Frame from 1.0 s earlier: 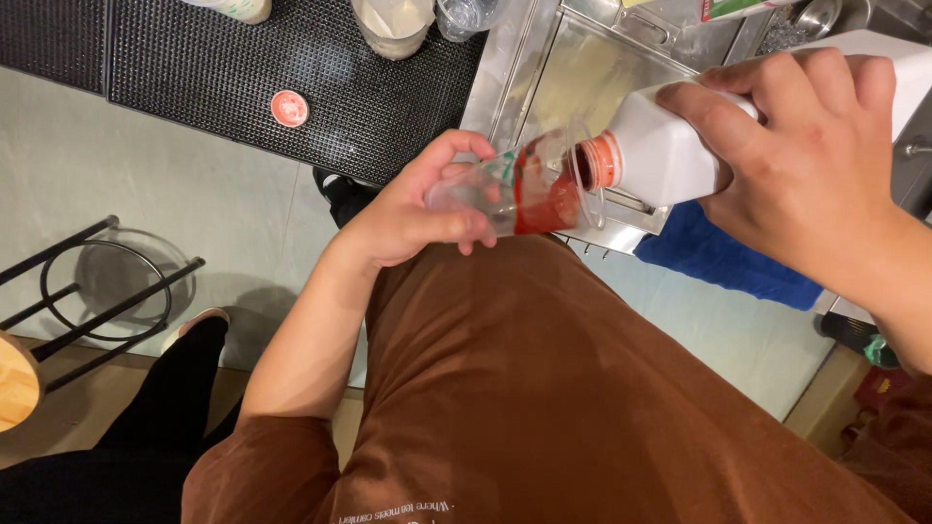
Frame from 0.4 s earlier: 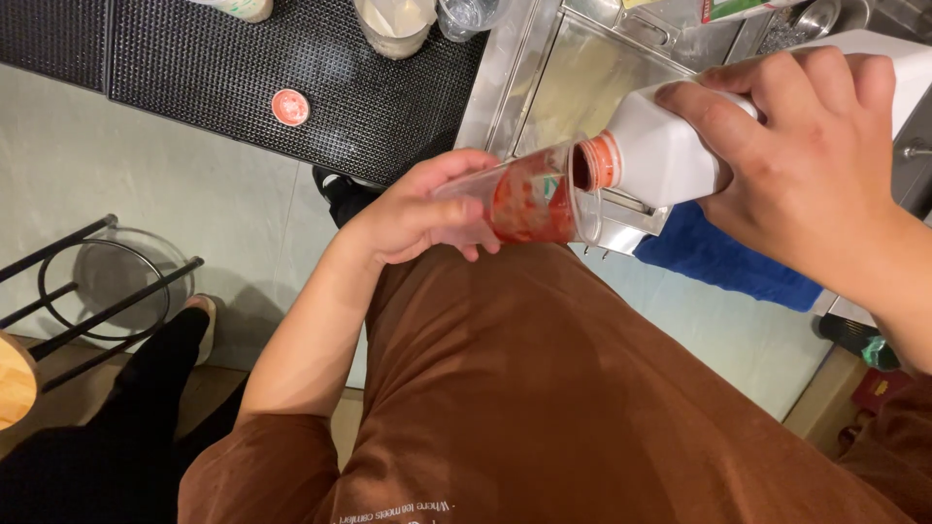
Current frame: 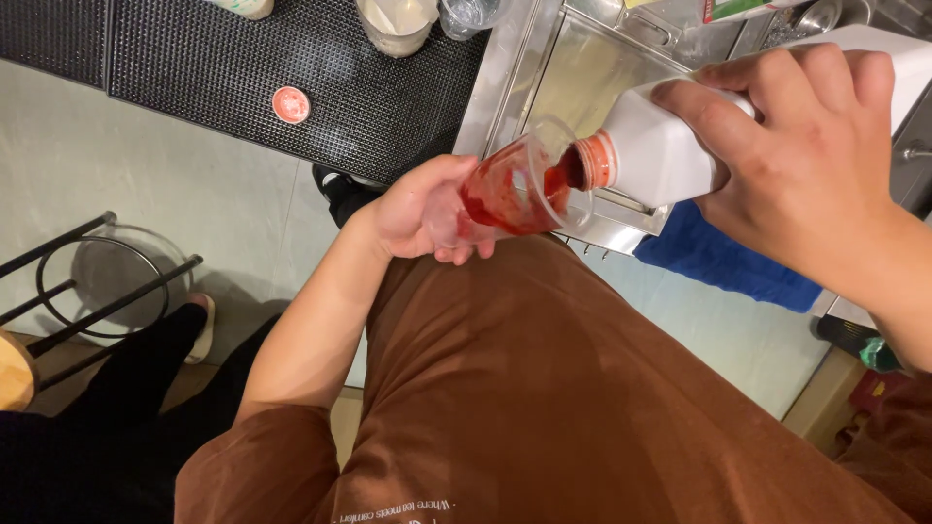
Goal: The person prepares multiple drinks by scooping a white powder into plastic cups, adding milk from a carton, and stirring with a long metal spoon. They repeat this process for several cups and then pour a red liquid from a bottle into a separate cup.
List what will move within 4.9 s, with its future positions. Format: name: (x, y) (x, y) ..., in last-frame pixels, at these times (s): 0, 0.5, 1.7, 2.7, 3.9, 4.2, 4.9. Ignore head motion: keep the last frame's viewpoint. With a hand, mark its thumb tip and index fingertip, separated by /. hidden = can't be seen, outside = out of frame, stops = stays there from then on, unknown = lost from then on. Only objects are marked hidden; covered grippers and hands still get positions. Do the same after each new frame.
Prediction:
white plastic syrup bottle: (732, 127) (704, 149) (674, 138) (598, 50) (622, 68) (673, 108) (642, 122)
clear plastic cup with red syrup: (510, 189) (514, 182) (531, 101) (190, 54) stops
empty clear plastic cup: (470, 15) (470, 15) (470, 15) (470, 15) outside (535, 50) (406, 206)
left hand: (471, 160)/(504, 222) (476, 216)/(499, 161) (514, 143)/(493, 80) (256, 67)/(198, 53) (533, 26)/outside (545, 113)/(502, 66) (475, 185)/(452, 109)
right hand: (747, 132)/(665, 86) (678, 183)/(652, 96) (666, 194)/(630, 107) (576, 90)/outside (595, 93)/(600, 25) (644, 146)/(621, 69) (635, 169)/(602, 85)

